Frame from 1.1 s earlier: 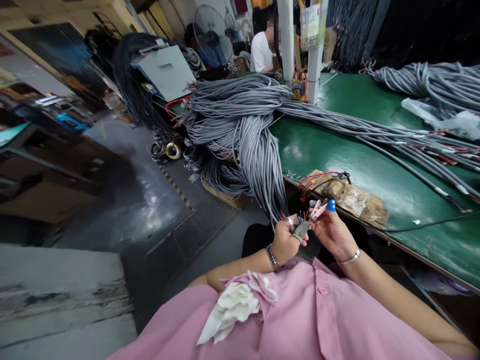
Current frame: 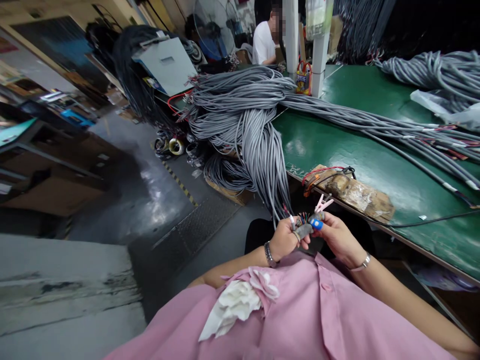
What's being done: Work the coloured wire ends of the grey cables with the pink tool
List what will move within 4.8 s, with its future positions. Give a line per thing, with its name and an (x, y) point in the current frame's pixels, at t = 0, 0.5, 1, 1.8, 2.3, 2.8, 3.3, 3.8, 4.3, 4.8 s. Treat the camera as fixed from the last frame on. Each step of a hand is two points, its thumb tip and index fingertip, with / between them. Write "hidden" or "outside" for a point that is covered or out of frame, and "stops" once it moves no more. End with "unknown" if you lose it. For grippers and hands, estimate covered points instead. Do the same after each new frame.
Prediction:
grey cable with coloured wire ends: (299, 224) (298, 224) (295, 217) (299, 220) (299, 219) (301, 221) (301, 230) (294, 232) (317, 241) (310, 233)
left hand: (314, 228)/(308, 236) (313, 227)/(307, 237) (308, 217)/(307, 225) (314, 221)/(310, 230) (315, 217)/(312, 224) (314, 220)/(311, 227) (304, 234)/(305, 232) (310, 244)/(305, 255) (325, 248)/(317, 247) (318, 240)/(313, 246)
right hand: (312, 223)/(312, 224) (312, 222)/(312, 222) (335, 202)/(322, 209) (339, 196)/(321, 203) (334, 201)/(325, 208) (338, 198)/(321, 202) (330, 224)/(327, 224) (313, 238)/(309, 230) (326, 242)/(326, 243) (321, 234)/(322, 238)

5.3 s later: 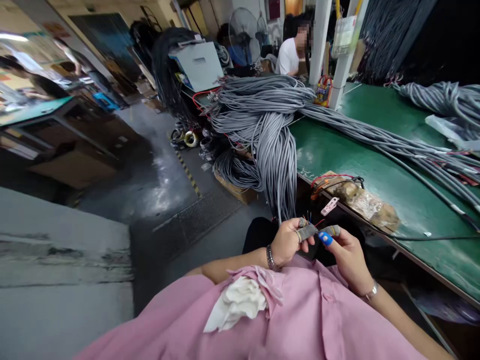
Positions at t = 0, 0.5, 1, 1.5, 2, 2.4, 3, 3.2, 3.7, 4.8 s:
grey cable with coloured wire ends: (307, 225) (312, 226) (317, 223) (317, 223) (317, 229) (318, 225) (315, 223) (315, 224) (316, 225) (312, 222)
left hand: (315, 227)/(313, 239) (318, 228)/(310, 234) (319, 223)/(319, 226) (318, 224)/(318, 227) (324, 228)/(314, 237) (327, 224)/(319, 232) (322, 225)/(314, 232) (324, 223)/(316, 230) (324, 226)/(316, 233) (318, 223)/(312, 230)
right hand: (322, 236)/(323, 240) (345, 211)/(327, 216) (342, 203)/(326, 207) (344, 200)/(328, 202) (340, 204)/(328, 209) (344, 198)/(325, 202) (338, 203)/(327, 210) (344, 201)/(325, 208) (345, 200)/(326, 204) (341, 201)/(329, 204)

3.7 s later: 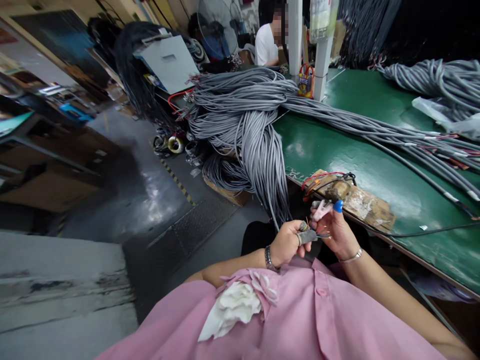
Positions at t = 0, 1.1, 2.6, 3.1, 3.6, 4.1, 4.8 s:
grey cable with coloured wire ends: (309, 232) (305, 230) (305, 226) (305, 226) (306, 234) (301, 234) (295, 230)
left hand: (318, 233)/(310, 240) (311, 231)/(305, 239) (310, 226)/(307, 234) (311, 227)/(307, 236) (314, 241)/(308, 246) (310, 236)/(308, 243) (303, 231)/(303, 237)
right hand: (337, 201)/(318, 207) (333, 204)/(321, 207) (336, 207)/(320, 212) (336, 204)/(321, 207) (317, 234)/(315, 235) (317, 236)/(313, 233) (309, 232)/(312, 236)

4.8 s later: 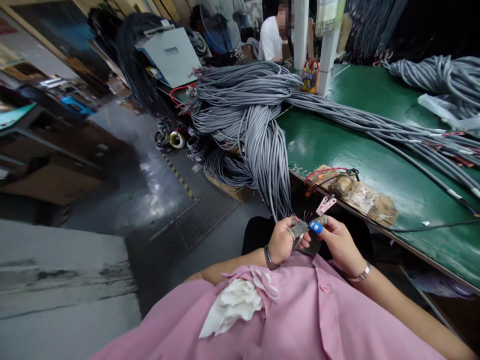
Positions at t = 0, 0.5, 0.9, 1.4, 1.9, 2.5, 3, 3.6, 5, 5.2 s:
grey cable with coloured wire ends: (299, 223) (299, 221) (300, 223) (297, 221) (301, 219) (301, 225) (298, 222) (303, 227) (310, 220) (310, 223)
left hand: (307, 224)/(305, 231) (306, 221)/(304, 228) (309, 225)/(307, 234) (305, 222)/(303, 230) (308, 221)/(306, 229) (310, 227)/(307, 237) (305, 222)/(303, 229) (312, 232)/(307, 238) (319, 224)/(314, 229) (319, 226)/(313, 232)
right hand: (313, 225)/(315, 229) (313, 222)/(313, 225) (312, 221)/(313, 224) (312, 224)/(313, 226) (333, 209)/(320, 215) (314, 226)/(313, 229) (311, 224)/(314, 226) (314, 225)/(316, 226) (333, 198)/(323, 207) (341, 198)/(324, 206)

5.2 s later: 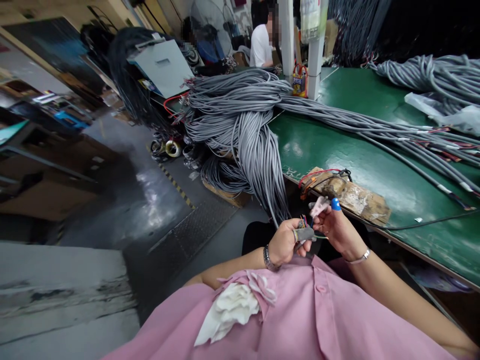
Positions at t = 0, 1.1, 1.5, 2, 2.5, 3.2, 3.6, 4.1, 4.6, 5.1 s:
grey cable with coloured wire ends: (304, 226) (303, 224) (300, 220) (302, 219) (300, 222) (301, 220) (299, 221) (299, 220) (300, 222) (294, 228)
left hand: (313, 229)/(308, 235) (312, 228)/(309, 233) (308, 222)/(305, 229) (310, 222)/(310, 225) (308, 224)/(305, 230) (309, 222)/(307, 227) (307, 223)/(304, 229) (308, 221)/(305, 227) (310, 223)/(307, 228) (303, 230)/(299, 236)
right hand: (333, 199)/(317, 209) (336, 198)/(314, 205) (330, 200)/(314, 208) (334, 197)/(314, 206) (330, 202)/(316, 208) (335, 199)/(317, 206) (328, 201)/(317, 205) (328, 198)/(317, 201) (332, 198)/(318, 203) (318, 221)/(310, 225)

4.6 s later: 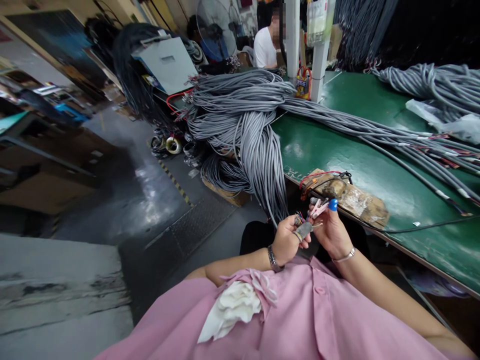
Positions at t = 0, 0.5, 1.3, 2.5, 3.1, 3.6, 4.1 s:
grey cable with coloured wire ends: (300, 223) (294, 228) (295, 227) (301, 233) (300, 220) (300, 220) (296, 226)
left hand: (310, 224)/(307, 229) (303, 230)/(299, 236) (305, 230)/(302, 237) (315, 240)/(309, 243) (309, 221)/(308, 228) (309, 221)/(307, 229) (305, 228)/(303, 236)
right hand: (333, 200)/(318, 204) (318, 222)/(310, 225) (323, 213)/(317, 216) (309, 230)/(309, 232) (327, 205)/(319, 211) (331, 200)/(316, 204) (323, 219)/(311, 223)

